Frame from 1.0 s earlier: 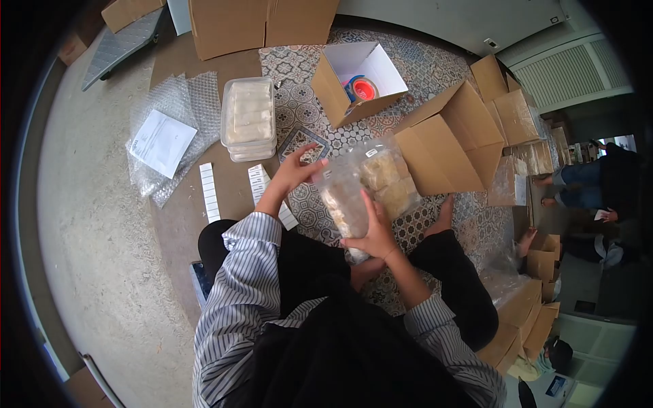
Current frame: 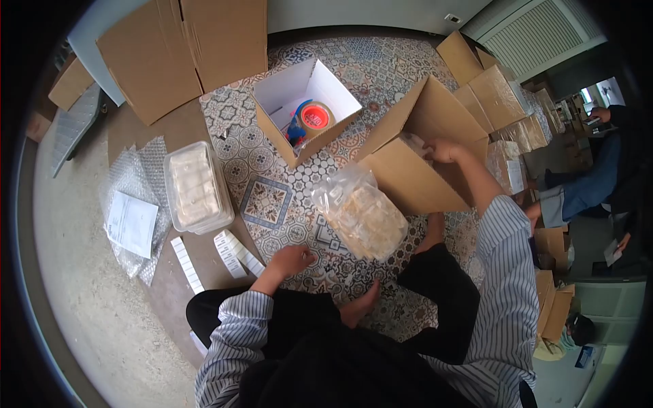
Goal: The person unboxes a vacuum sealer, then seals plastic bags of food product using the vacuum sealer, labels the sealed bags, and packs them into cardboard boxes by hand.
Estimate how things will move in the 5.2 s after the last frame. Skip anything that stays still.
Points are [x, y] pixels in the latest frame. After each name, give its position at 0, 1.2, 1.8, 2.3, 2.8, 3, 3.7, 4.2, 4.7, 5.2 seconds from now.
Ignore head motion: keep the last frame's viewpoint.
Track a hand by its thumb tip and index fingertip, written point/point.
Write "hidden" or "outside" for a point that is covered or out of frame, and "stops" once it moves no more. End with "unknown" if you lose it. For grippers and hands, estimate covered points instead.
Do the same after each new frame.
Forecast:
clear plastic bag of food: [415, 146] [418, 139] [306, 298] [316, 275] [320, 294] [320, 294] [320, 294] [320, 294] [320, 294] [315, 276]
strip of white printed labels: [241, 254] [241, 254] [241, 254] [246, 260] [251, 268] [251, 269] [246, 260] [241, 257] stops
small white label: hidden hidden hidden hidden [255, 273] [254, 272] [269, 271] [296, 250] [296, 255] [309, 242]
left hand: [315, 258]/[307, 257] [303, 250]/[296, 246] [212, 253]/[214, 258] [236, 261]/[231, 266] [245, 263]/[250, 257] [244, 261]/[250, 257] [229, 255]/[214, 244] [297, 255]/[296, 253] [300, 262]/[293, 254] [295, 244]/[294, 242]
right hand: [426, 154]/[423, 140] [421, 128]/[431, 123] [356, 290]/[356, 267] [333, 295]/[325, 289] [261, 280]/[261, 268] [258, 278]/[257, 269] [269, 272]/[270, 271] [306, 257]/[309, 246] [306, 257]/[308, 252] [310, 242]/[313, 241]

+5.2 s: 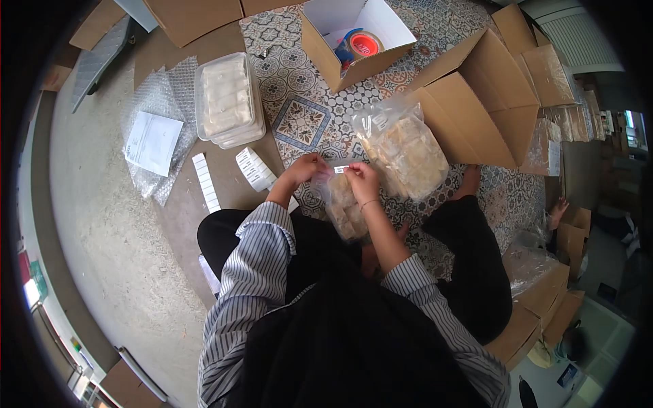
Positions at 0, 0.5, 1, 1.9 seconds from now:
clear plastic bag of food: [346, 201] [353, 200] [364, 208] [361, 214]
right hand: [344, 169]/[346, 169] [330, 174]/[335, 171] [340, 166]/[347, 165] [333, 222]/[363, 186]

